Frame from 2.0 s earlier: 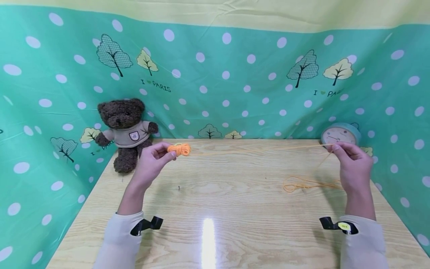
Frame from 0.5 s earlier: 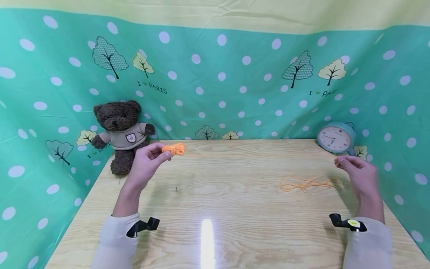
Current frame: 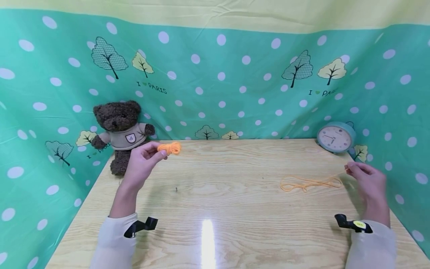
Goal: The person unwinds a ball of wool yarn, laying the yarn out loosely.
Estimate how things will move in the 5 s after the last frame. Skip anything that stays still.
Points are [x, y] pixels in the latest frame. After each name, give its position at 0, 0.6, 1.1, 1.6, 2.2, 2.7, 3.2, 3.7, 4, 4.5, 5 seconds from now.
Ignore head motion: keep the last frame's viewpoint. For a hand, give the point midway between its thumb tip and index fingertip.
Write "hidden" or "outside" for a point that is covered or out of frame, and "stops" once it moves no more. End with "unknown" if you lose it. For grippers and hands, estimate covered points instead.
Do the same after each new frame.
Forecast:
orange wool yarn ball: [170, 149] [171, 149] [176, 151] stops
left hand: [163, 151] [164, 153] [169, 154] stops
right hand: [347, 164] [339, 173] [337, 168] [294, 146] [230, 150] [201, 162] [194, 171] [205, 165] [217, 159] [230, 155] [243, 154]

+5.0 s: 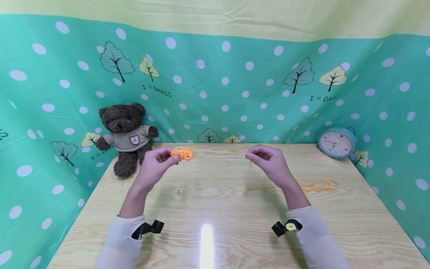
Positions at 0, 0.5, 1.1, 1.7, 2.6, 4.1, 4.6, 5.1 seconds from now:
orange wool yarn ball: [182, 154] [181, 154] [181, 153] [180, 152] [178, 152] [176, 151] [173, 158] [176, 158]
right hand: [246, 156] [258, 155] [278, 151] [290, 156] [310, 157] [341, 163] [339, 166] [338, 167]

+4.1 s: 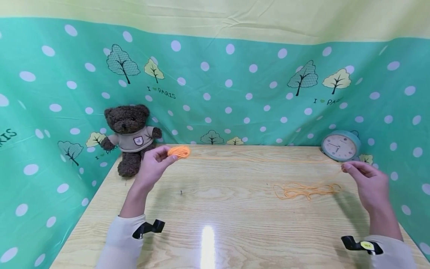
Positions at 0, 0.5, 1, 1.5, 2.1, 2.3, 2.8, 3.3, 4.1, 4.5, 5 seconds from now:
orange wool yarn ball: [179, 152] [177, 158] [180, 158] [181, 159] [180, 158] [180, 157] [177, 153] [173, 151] [167, 150] stops
left hand: [174, 155] [173, 161] [181, 158] [183, 161] [180, 159] [179, 156] [176, 153] [171, 150] [165, 148] stops
right hand: [345, 166] [343, 169] [341, 170] [344, 170] [346, 170] [347, 170] [352, 171] [355, 170] [360, 174] [362, 174] [366, 175]

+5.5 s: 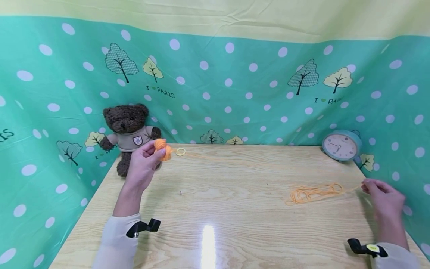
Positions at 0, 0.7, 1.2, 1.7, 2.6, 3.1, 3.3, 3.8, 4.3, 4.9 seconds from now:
orange wool yarn ball: [163, 149] [165, 150] [169, 151] [171, 152] [175, 152] [173, 152] [173, 152] [175, 153] [173, 153] [171, 152]
left hand: [160, 146] [163, 147] [168, 148] [170, 148] [174, 149] [172, 149] [172, 149] [174, 150] [172, 150] [171, 149]
right hand: [366, 180] [356, 184] [320, 160] [244, 154] [190, 169] [205, 164] [213, 163] [230, 160] [246, 159] [270, 152]

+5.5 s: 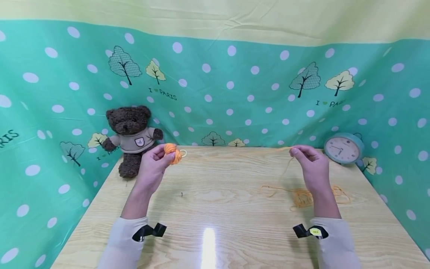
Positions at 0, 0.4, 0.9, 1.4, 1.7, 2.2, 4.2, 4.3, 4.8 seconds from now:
orange wool yarn ball: [173, 153] [172, 153] [172, 153] [170, 152] [169, 152] [169, 152] [155, 148] stops
left hand: [172, 150] [171, 150] [170, 150] [169, 150] [168, 150] [168, 150] [153, 145] stops
right hand: [291, 149] [303, 147] [318, 148] [331, 152] [340, 152] [354, 154] [386, 170] [386, 171] [358, 174]

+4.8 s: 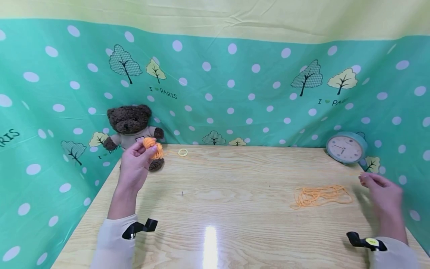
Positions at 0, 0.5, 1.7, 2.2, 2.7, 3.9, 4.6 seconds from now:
orange wool yarn ball: [153, 147] [160, 149] stops
left hand: [151, 143] [160, 146] stops
right hand: [361, 174] [342, 170] [232, 153] [200, 162] [183, 171] [227, 160] [256, 154]

